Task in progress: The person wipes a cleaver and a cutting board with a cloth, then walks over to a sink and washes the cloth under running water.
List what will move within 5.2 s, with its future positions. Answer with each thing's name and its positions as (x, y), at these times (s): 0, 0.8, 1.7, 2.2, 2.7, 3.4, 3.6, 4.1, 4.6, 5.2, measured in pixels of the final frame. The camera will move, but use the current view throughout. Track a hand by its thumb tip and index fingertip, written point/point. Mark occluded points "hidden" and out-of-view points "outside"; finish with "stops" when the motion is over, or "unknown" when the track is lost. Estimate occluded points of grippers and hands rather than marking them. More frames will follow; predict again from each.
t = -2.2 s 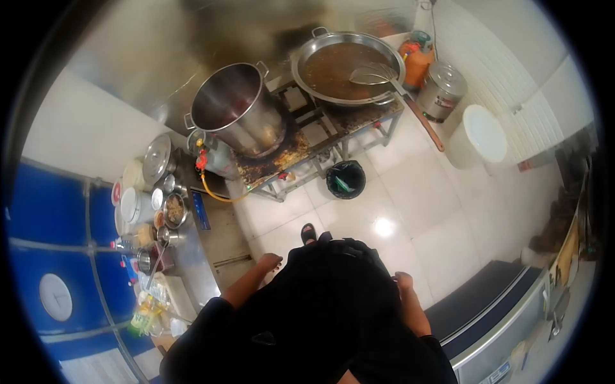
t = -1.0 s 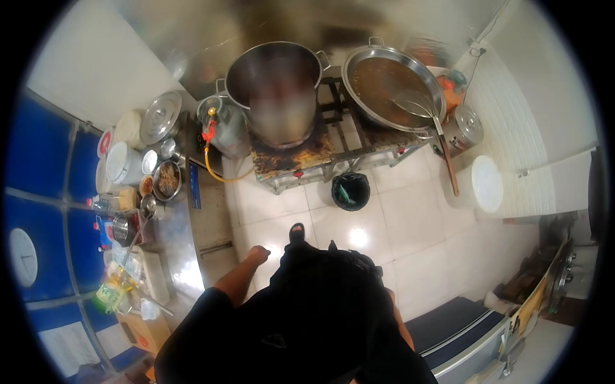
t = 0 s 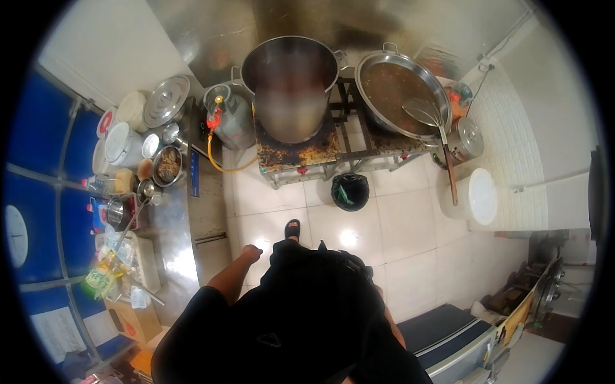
left hand: (261, 251)/(257, 256) (268, 246)/(264, 251) (288, 250)/(284, 254) (325, 260)/(321, 257) (390, 235)/(386, 237) (456, 251)/(453, 249) (466, 258)/(463, 256) (486, 253)/(483, 251) (520, 249)/(517, 247) (520, 268)/(518, 265)
right hand: (364, 288)/(365, 285) (363, 291)/(361, 288) (369, 310)/(368, 309) (381, 322)/(377, 320) (402, 331)/(398, 330) (422, 331)/(420, 331) (436, 331)/(434, 330) (485, 323)/(481, 322) (504, 334)/(502, 335) (499, 343)/(498, 343)

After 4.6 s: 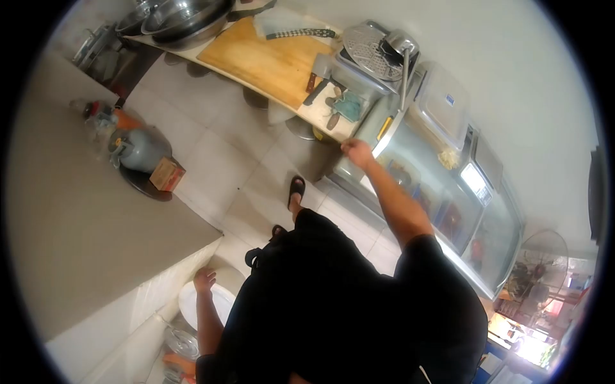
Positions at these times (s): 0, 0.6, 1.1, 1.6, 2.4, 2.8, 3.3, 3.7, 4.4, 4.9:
green and brown striped cloths: (347, 105) (341, 102) (354, 88) (251, 65) (283, 96) (302, 63) (215, 95) (292, 78) (228, 95) (240, 88)
left hand: (206, 268)/(208, 266) (228, 252)/(226, 252) (196, 169)/(196, 170) (258, 47)/(277, 55) (203, 91)/(210, 98) (161, 183)/(163, 186) (181, 148)/(182, 145) (177, 170)/(179, 170) (183, 125)/(184, 130) (231, 84)/(231, 86)
right hand: (344, 147)/(345, 146) (340, 95)/(339, 94) (363, 77)/(367, 75) (234, 52)/(241, 41) (282, 71)/(290, 80) (296, 67)/(300, 62) (225, 87)/(220, 82) (289, 77)/(294, 69) (238, 85)/(232, 80) (252, 88)/(249, 86)

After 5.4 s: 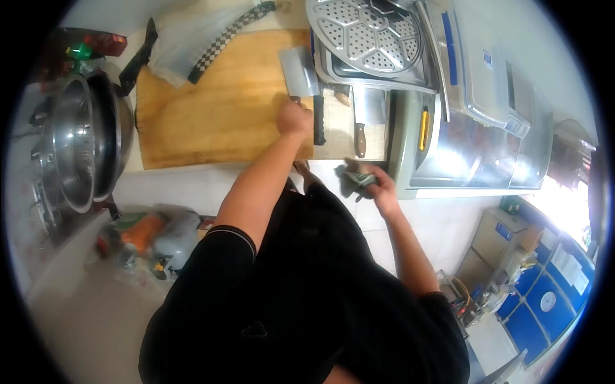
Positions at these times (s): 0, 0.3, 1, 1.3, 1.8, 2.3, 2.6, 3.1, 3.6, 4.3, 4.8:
green and brown striped cloths: (356, 180) (296, 120) (179, 178) (191, 162) (178, 207) (202, 167) (173, 200) (176, 187) (180, 198) (187, 193) (193, 195)
cleaver with reddish wooden handle: (299, 74) (261, 100) (177, 150) (168, 167) (173, 159) (154, 159) (155, 154) (154, 154) (159, 152) (166, 147) (170, 146)
left hand: (305, 108)/(297, 106) (248, 141)/(240, 143) (181, 217)/(176, 219) (168, 223)/(163, 224) (171, 219)/(163, 218) (160, 216)/(153, 219) (160, 219)/(152, 222) (155, 223)/(148, 221) (159, 220)/(153, 220) (164, 216)/(157, 216) (170, 215)/(161, 217)
right hand: (367, 189)/(362, 169) (301, 145)/(298, 116) (189, 202)/(171, 203) (208, 163)/(183, 158) (194, 206)/(181, 200) (206, 168)/(197, 158) (165, 188)/(164, 179) (168, 183)/(169, 177) (170, 185)/(170, 180) (176, 181)/(175, 175) (181, 178)/(180, 173)

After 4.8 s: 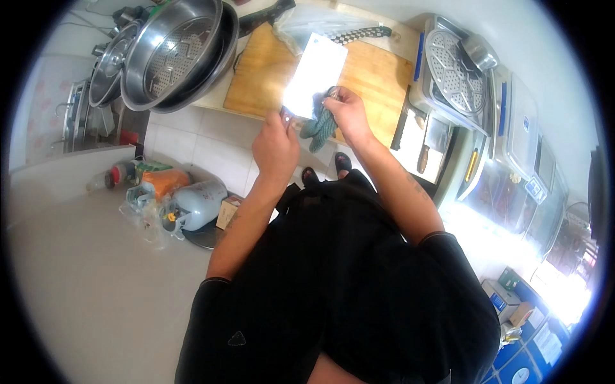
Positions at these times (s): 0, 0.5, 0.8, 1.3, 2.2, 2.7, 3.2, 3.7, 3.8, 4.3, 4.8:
green and brown striped cloths: (323, 119) (320, 73) (316, 83) (340, 81) (332, 86) (310, 90) (327, 100) (385, 87) (379, 97) (302, 93) (261, 38)
cleaver with reddish wooden handle: (314, 77) (308, 83) (306, 93) (298, 96) (274, 104) (306, 113) (326, 94) (265, 128) (253, 146) (247, 225) (252, 234)
left hand: (292, 124)/(281, 122) (291, 127)/(281, 122) (290, 134)/(281, 130) (289, 136)/(284, 139) (282, 149)/(288, 153) (315, 148)/(315, 149) (328, 143)/(331, 142) (281, 168)/(283, 166) (270, 187)/(273, 185) (275, 251)/(276, 249) (280, 256)/(281, 252)
right hand: (324, 100)/(321, 97) (325, 97)/(319, 82) (333, 107)/(316, 90) (356, 68)/(350, 50) (334, 90)/(333, 78) (328, 99)/(313, 89) (344, 116)/(332, 96) (380, 107)/(379, 92) (377, 119)/(376, 102) (307, 106)/(301, 95) (262, 49)/(255, 41)

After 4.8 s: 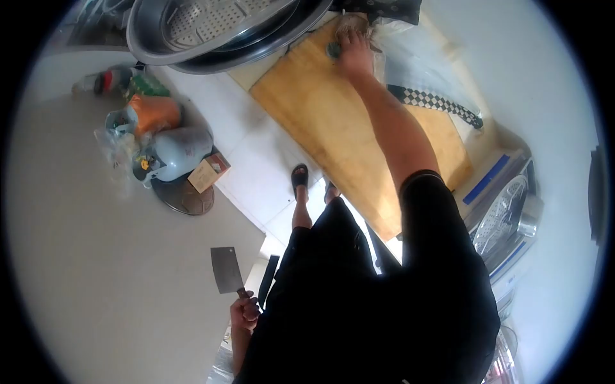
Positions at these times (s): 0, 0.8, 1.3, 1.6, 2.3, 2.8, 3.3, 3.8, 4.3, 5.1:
green and brown striped cloths: (349, 34) (427, 161) (296, 238) (349, 272) (398, 296) (363, 248) (268, 239) (275, 161) (319, 62) (144, 31)
cleaver with reddish wooden handle: (227, 271) (270, 217) (350, 190) (397, 212) (443, 188) (442, 187) (442, 187) (442, 187) (442, 187) hidden
left hand: (247, 299)/(249, 295) (262, 263)/(262, 256) (311, 229)/(310, 224) (375, 237)/(373, 224) (416, 211)/(419, 202) (368, 260)/(361, 238) (262, 231)/(261, 221) (231, 178)/(233, 154) (164, 236)/(166, 237) (93, 107)/(96, 107)
right hand: (341, 48)/(339, 33) (422, 176)/(428, 162) (303, 239)/(298, 230) (356, 273)/(359, 264) (401, 303)/(409, 294) (376, 235)/(366, 232) (272, 233)/(268, 229) (279, 166)/(284, 143) (314, 69)/(326, 49) (184, 86)/(195, 82)

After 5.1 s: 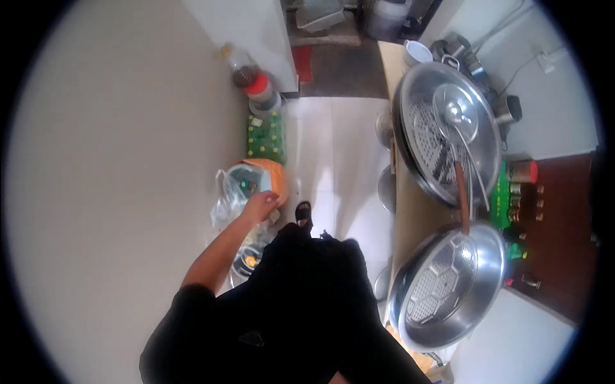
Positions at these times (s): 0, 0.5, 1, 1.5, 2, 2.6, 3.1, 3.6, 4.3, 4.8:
green and brown striped cloths: (391, 210) (341, 98) outside outside outside outside outside outside stops
left hand: (278, 202)/(276, 196) (323, 69)/(320, 69) outside outside outside outside outside outside stops
right hand: (363, 285)/(367, 284) (343, 96)/(348, 93) outside outside outside outside outside outside outside outside

